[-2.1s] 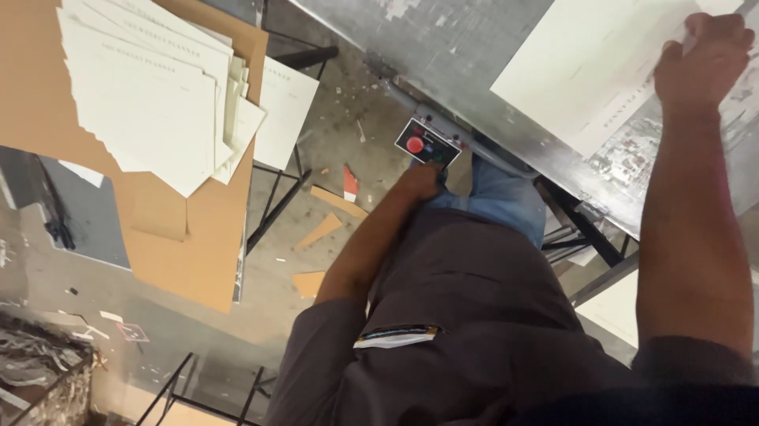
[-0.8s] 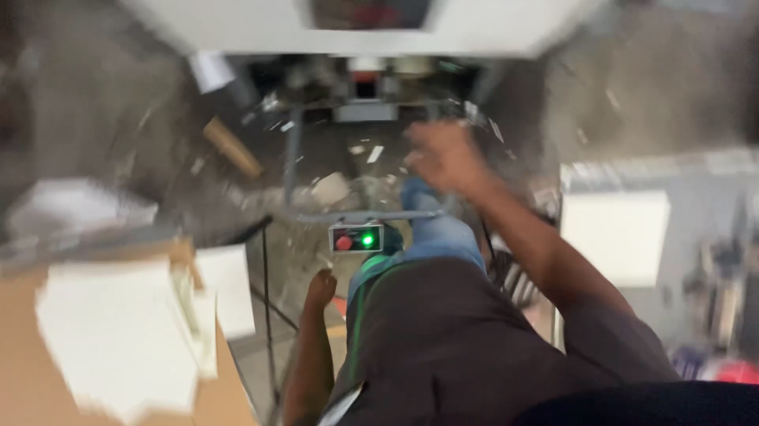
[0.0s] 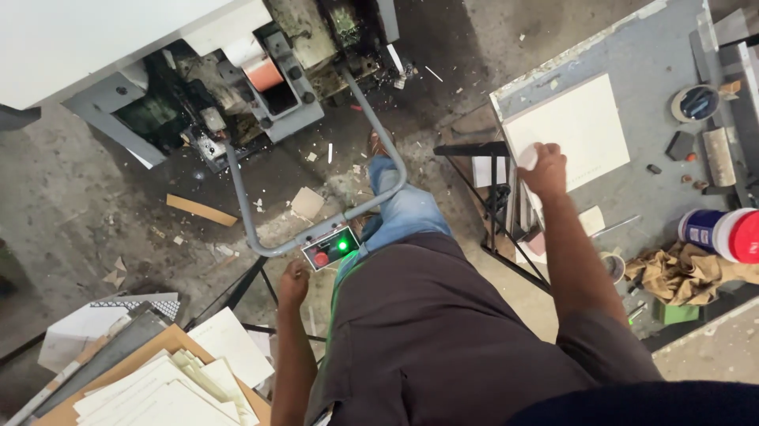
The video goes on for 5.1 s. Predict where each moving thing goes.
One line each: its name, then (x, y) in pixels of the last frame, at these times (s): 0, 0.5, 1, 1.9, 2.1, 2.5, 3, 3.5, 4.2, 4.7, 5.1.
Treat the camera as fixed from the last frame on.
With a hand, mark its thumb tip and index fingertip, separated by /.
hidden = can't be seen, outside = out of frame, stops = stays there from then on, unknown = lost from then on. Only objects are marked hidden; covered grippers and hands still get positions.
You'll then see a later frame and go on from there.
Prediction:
cream weekly planner sheets: (322, 118) (322, 118) (322, 118) (300, 120) (293, 124) (221, 160) outside outside stops
cream weekly planner sheets: (568, 134) (581, 128) (590, 132) (601, 126) (599, 128) (575, 102) (583, 116) (592, 130) (564, 133) (556, 124) (604, 98)
left hand: (304, 268)/(303, 258) (316, 252)/(314, 242) (291, 183)/(279, 179) (291, 169)/(292, 176) (289, 167)/(287, 168) (258, 208)/(260, 201) (180, 391)/(184, 390) (197, 373)/(183, 386) (267, 260)/(256, 241) (278, 257)/(270, 239) (295, 228)/(292, 217)
right hand: (519, 169)/(542, 142) (546, 162)/(545, 145) (552, 163)/(568, 140) (556, 158)/(577, 134) (552, 158)/(573, 134) (540, 123)/(553, 99) (436, 133)/(427, 114) (521, 154)/(516, 139) (519, 170)/(528, 148) (519, 158)/(530, 146) (606, 108)/(603, 110)

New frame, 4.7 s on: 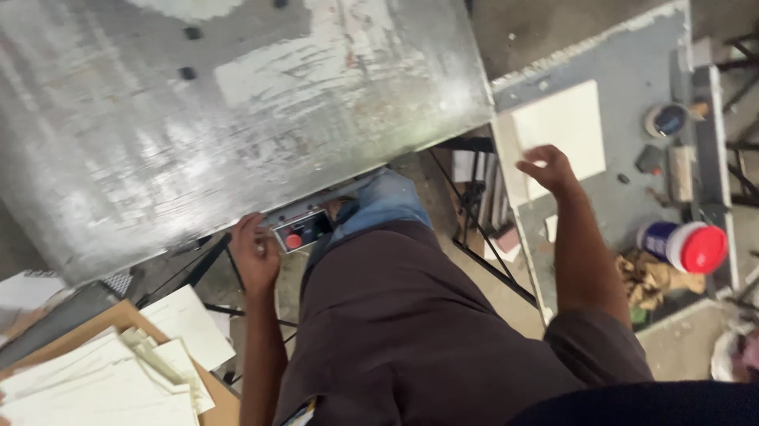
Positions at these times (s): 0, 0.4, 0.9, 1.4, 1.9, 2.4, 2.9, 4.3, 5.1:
cream weekly planner sheets: (560, 136) (613, 121) (299, 141) (309, 149) (340, 176) (333, 168) (296, 133) (302, 137) (328, 100)
left hand: (268, 235)/(262, 216) (290, 207)/(288, 195) (283, 182)/(312, 182) (265, 165)/(250, 126) (311, 117)/(326, 41) (283, 138)/(300, 134) (227, 151)/(224, 140) (260, 160)/(260, 151) (223, 144)/(190, 125)
right hand: (520, 165)/(531, 153) (618, 129)/(615, 131) (366, 174)/(353, 173) (366, 167)/(346, 165) (332, 185)/(316, 199) (329, 159)/(323, 176) (374, 119)/(365, 82) (341, 135)/(320, 95) (392, 117)/(389, 110)

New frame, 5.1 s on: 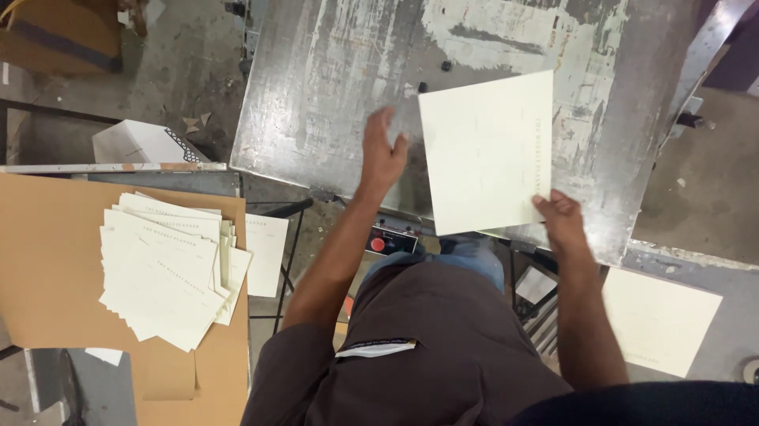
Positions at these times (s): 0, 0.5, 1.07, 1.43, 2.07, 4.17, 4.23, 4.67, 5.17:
cream weekly planner sheets: (489, 154) (470, 141) (463, 139) (462, 141) (456, 139) (448, 111) stops
left hand: (405, 137)/(393, 110) (414, 179)/(415, 172) (406, 179)/(403, 163) (409, 192)/(403, 164) (401, 192)/(395, 165) (350, 282)/(351, 272) (340, 287)/(342, 279) (321, 294)/(321, 289) (316, 279)/(315, 271)
right hand: (533, 197)/(531, 189) (498, 189)/(493, 186) (498, 168)/(504, 154) (501, 166)/(505, 157) (494, 141)/(504, 134) unknown

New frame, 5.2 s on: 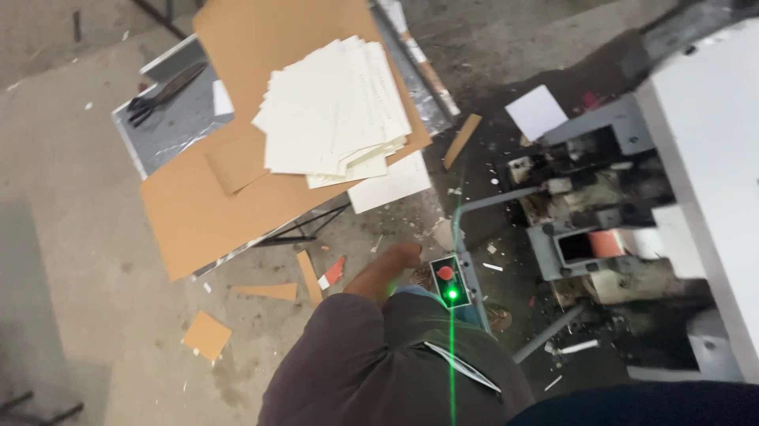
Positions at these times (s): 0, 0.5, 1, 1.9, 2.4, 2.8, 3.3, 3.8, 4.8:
cream weekly planner sheets: (684, 292) (684, 292) (684, 292) (677, 335) (688, 338) (688, 340) (662, 276) (429, 124) (378, 122)
left hand: (415, 261)/(416, 254) (478, 280)/(479, 277) (615, 324)/(621, 312) (611, 305)/(589, 297) (613, 301)/(604, 294) (608, 302)/(607, 299) (555, 267)/(557, 261) (388, 167)/(384, 159) (353, 164)/(346, 167)

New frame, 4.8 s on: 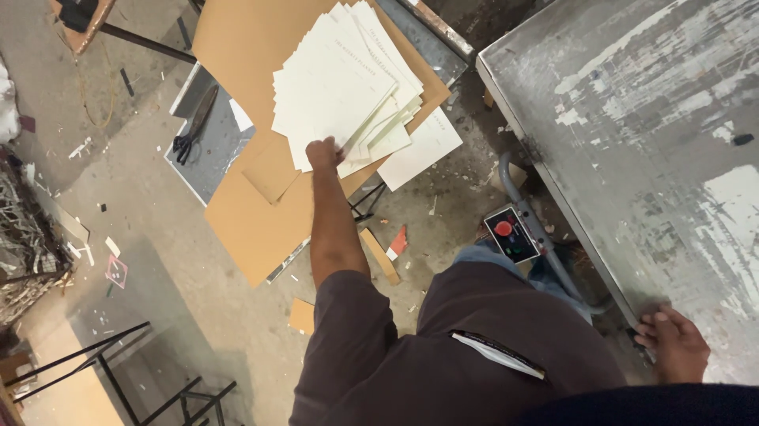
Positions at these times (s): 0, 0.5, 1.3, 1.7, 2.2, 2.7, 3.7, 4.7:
cream weekly planner sheets: (336, 89) (324, 132) stops
left hand: (331, 136)/(328, 140) (423, 191)/(430, 181) (459, 235)/(466, 230) (439, 237)/(443, 230) (439, 236)/(442, 229) (443, 238)/(447, 231) (604, 273)/(600, 293) (627, 242)/(649, 199)
right hand: (660, 317)/(659, 311) (645, 344)/(654, 339) outside outside outside outside (646, 367)/(649, 358) (677, 360)/(667, 360)

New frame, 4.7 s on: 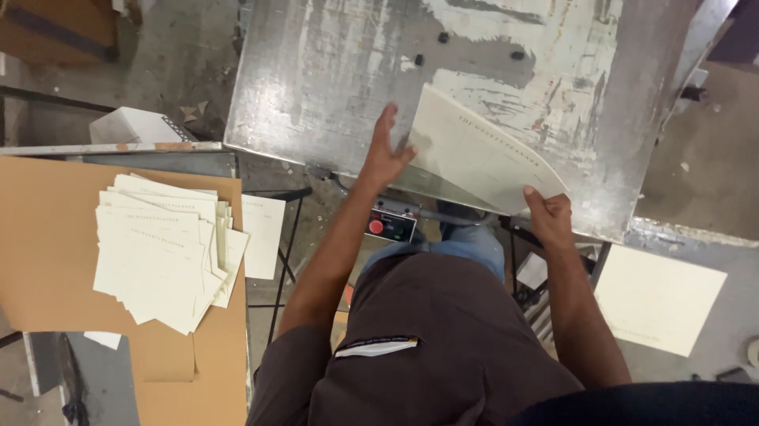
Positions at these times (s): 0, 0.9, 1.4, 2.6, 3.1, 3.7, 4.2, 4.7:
cream weekly planner sheets: (484, 154) (495, 161) (498, 162) (504, 123) (479, 121) (474, 114) stops
left hand: (413, 147)/(395, 109) (425, 151)/(428, 140) (424, 152)/(427, 145) (412, 109)/(402, 79) (430, 162)/(435, 164) (420, 154)/(427, 155) (417, 170)/(409, 151) (410, 169)/(408, 145)
right hand: (529, 189)/(528, 193) (528, 182)/(543, 165) (530, 182)/(547, 161) (553, 173)/(550, 168) (510, 170)/(505, 167) (514, 147)/(522, 133) (512, 140)/(513, 128) (515, 121)/(519, 111)

